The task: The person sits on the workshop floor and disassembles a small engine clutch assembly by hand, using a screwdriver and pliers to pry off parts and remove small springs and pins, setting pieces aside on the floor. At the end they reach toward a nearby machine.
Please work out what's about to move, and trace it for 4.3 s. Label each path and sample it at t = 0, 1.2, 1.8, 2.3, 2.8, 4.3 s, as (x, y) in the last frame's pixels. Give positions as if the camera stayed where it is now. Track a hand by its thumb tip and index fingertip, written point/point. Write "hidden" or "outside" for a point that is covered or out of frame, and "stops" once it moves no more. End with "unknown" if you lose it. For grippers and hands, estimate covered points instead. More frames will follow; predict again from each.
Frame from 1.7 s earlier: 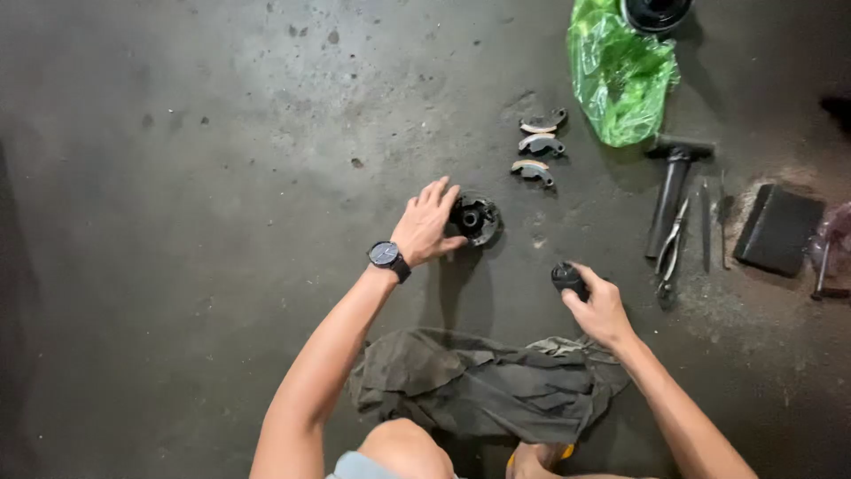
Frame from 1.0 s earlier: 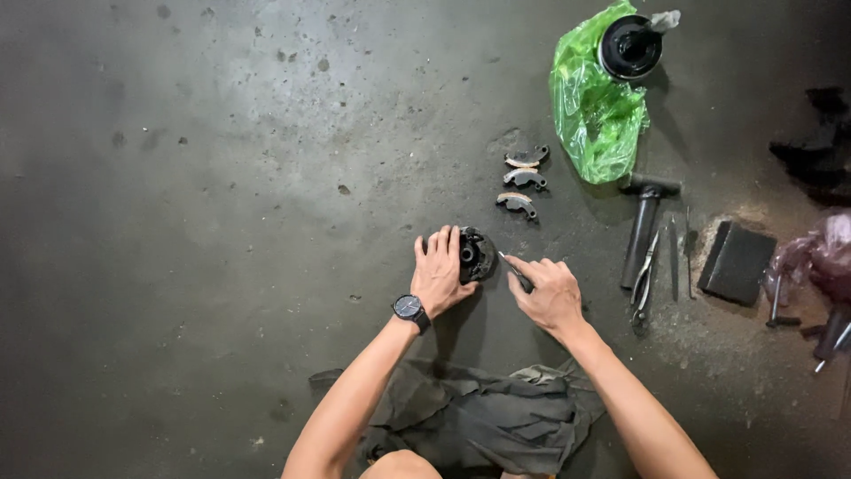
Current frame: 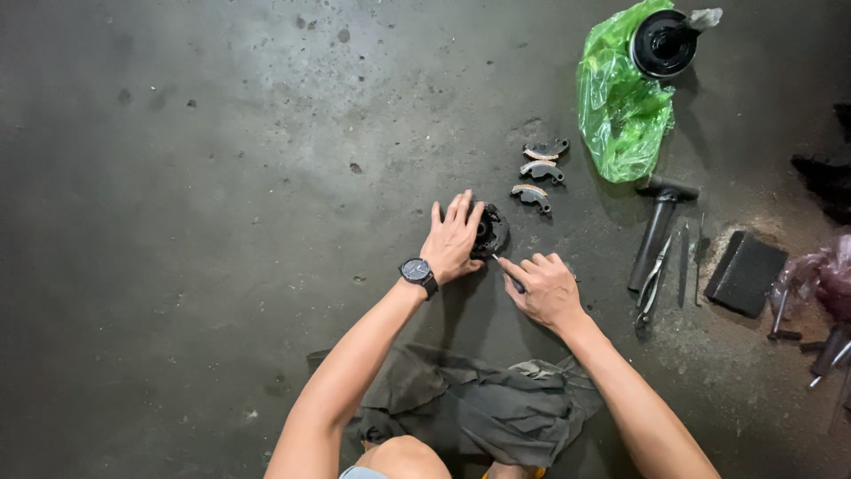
black-handled screwdriver: (515, 281) (524, 277) (525, 268) (521, 262) (519, 262) (566, 254)
left hand: (478, 266)/(479, 203) (491, 259)/(488, 233) (485, 258)/(490, 252) (478, 270)/(478, 264) (457, 213)/(446, 186) (489, 266)/(494, 208)
right hand: (506, 279)/(503, 261) (519, 258)/(510, 260) (516, 265)/(516, 255) (517, 265)/(521, 266) (514, 265)/(517, 263) (515, 269)/(506, 249)

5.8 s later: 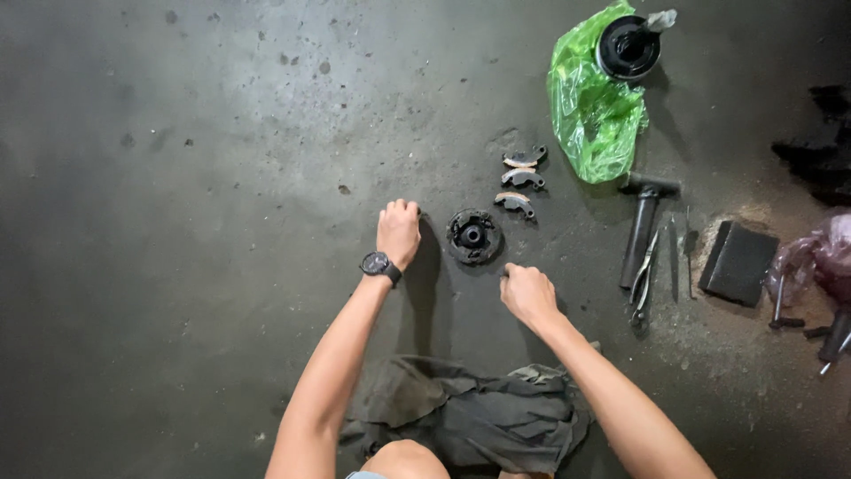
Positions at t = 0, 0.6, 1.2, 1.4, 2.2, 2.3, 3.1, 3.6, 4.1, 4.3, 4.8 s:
black-handled screwdriver: (508, 273) (512, 282) (559, 275) (556, 271) (497, 266) (512, 293) (568, 264) (557, 261) stops
long-nose metal pliers: (644, 271) (644, 271) (644, 271) (644, 271) (644, 271) (644, 271) (644, 271) (644, 271) (644, 271) (644, 271) (705, 254)
left hand: (418, 217)/(418, 213) (467, 272)/(468, 207) (483, 272)/(471, 213) (479, 266)/(472, 212) (481, 267)/(476, 227) (481, 267)/(477, 226) (444, 253)/(448, 248) (416, 216)/(415, 211) (473, 257)/(458, 217) (471, 253)/(457, 216) (502, 260)/(467, 207)
right hand: (504, 277)/(508, 276) (504, 283)/(510, 271) (504, 280)/(501, 265) (499, 280)/(496, 265) (493, 265)/(492, 261) (496, 267)/(491, 269) (528, 247)/(541, 220) (625, 230)/(650, 217) (679, 235)/(683, 236) (666, 246)/(676, 250) (693, 242)/(693, 232)

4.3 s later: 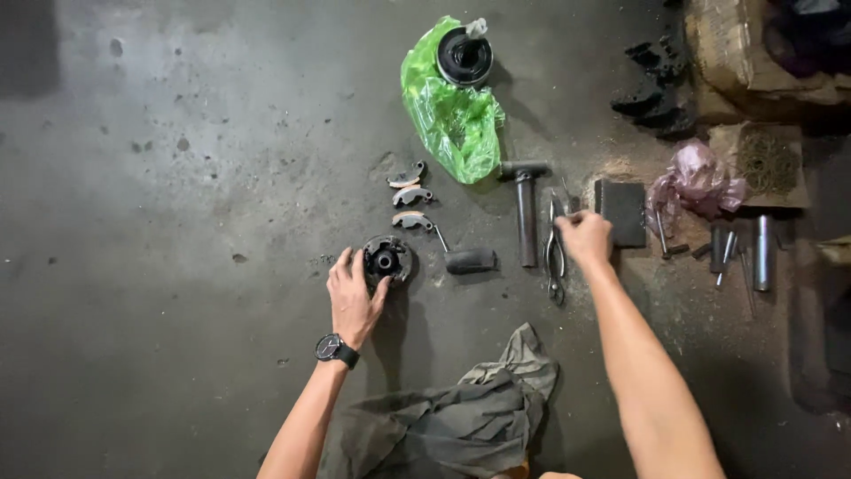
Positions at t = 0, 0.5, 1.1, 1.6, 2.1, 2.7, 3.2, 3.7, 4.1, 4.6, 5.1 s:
long-nose metal pliers: (553, 246) (577, 220) (424, 287) (411, 279) (411, 283) (425, 299) (412, 292) (419, 302) (436, 304) (418, 291) (412, 291)
left hand: (386, 280)/(360, 250) (418, 277)/(367, 238) (399, 294)/(363, 243) (397, 292)/(361, 244) (396, 294)/(359, 246) (397, 299)/(367, 248) (397, 297)/(367, 247) (400, 300)/(370, 251) (407, 309)/(375, 254) (401, 298)/(359, 250) (398, 295)/(361, 249)
right hand: (560, 217)/(571, 217) (567, 211)/(564, 203) (435, 301)/(443, 297) (429, 279)/(433, 278) (433, 300)/(440, 301) (432, 311)/(439, 316) (427, 305)/(436, 308) (426, 316)/(429, 320) (443, 318)/(453, 322) (432, 302)/(445, 301) (430, 307)/(441, 307)

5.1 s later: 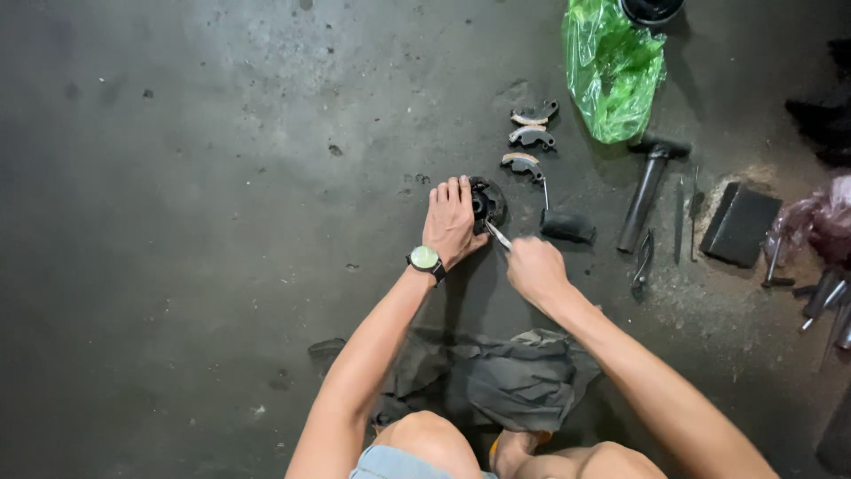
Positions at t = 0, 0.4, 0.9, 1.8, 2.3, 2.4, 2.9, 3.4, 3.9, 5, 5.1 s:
round black clutch hub plate: (485, 206) (485, 206) (480, 217) (486, 210) (490, 204) (490, 203) (491, 216) (476, 236) (474, 227) (468, 233) (468, 233)
long-nose metal pliers: (501, 238) (501, 244) (525, 266) (498, 233) (502, 244) (497, 237) (514, 255) (604, 206) stops
left hand: (483, 237)/(463, 178) (483, 234)/(461, 176) (469, 253)/(467, 179) (485, 237)/(464, 176) (484, 235)/(465, 177) (484, 235)/(465, 176) (487, 239)/(466, 180) (469, 256)/(449, 199) (474, 257)/(448, 200) (508, 253)/(487, 219) (496, 239)/(487, 221)
right hand: (511, 259)/(521, 263) (502, 258)/(513, 266) (522, 278)/(527, 287) (514, 254)/(520, 252) (512, 261)/(518, 263) (507, 256)/(512, 259) (519, 255)/(504, 262) (550, 219)/(563, 198) (484, 209)/(502, 200) (498, 223)/(497, 201) (496, 220)/(494, 206)

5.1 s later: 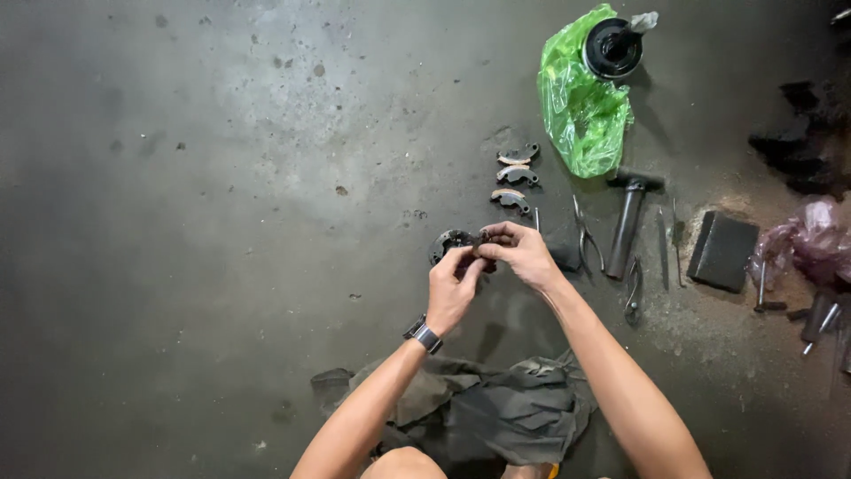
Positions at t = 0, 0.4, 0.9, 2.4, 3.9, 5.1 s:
round black clutch hub plate: (451, 247) (451, 247) (457, 238) (452, 250) (467, 260) (459, 252)
worn dark clutch shoe: (480, 247) (401, 238) (369, 246) stops
worn dark clutch shoe: hidden hidden hidden (466, 250) (368, 241) (368, 241)
small clutch spring: hidden (445, 235) (425, 207) stops
left hand: (486, 264)/(477, 248) (400, 248)/(396, 242) (452, 264)/(452, 254) (457, 264)/(448, 249) (459, 276)/(460, 263) (459, 267)/(453, 253)
right hand: (486, 248)/(484, 235) (444, 238)/(442, 238) (454, 211)/(450, 201) (479, 265)/(471, 246) (498, 229)/(497, 221) (478, 269)/(479, 251)

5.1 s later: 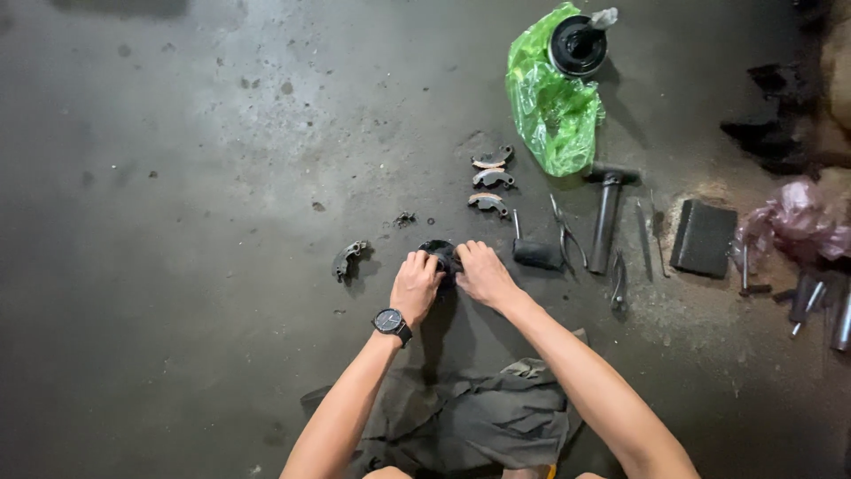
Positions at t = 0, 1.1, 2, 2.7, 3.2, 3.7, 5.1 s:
worn dark clutch shoe: (452, 261) (345, 254) stops
clutch shoe with tan lining: (488, 202) (488, 202) (488, 202) (488, 202) (488, 202) (488, 202) (463, 280)
left hand: (442, 276)/(435, 262) (348, 265)/(337, 247) (445, 278)/(441, 265) (441, 279)/(447, 261) (438, 275)/(438, 259) (430, 271)/(431, 253) (436, 271)/(426, 250)
right hand: (462, 276)/(461, 258) (454, 223)/(450, 213) (461, 293)/(461, 287) (459, 284)/(463, 268) (462, 281)/(461, 277) (451, 272)/(452, 269) (461, 288)/(461, 260)

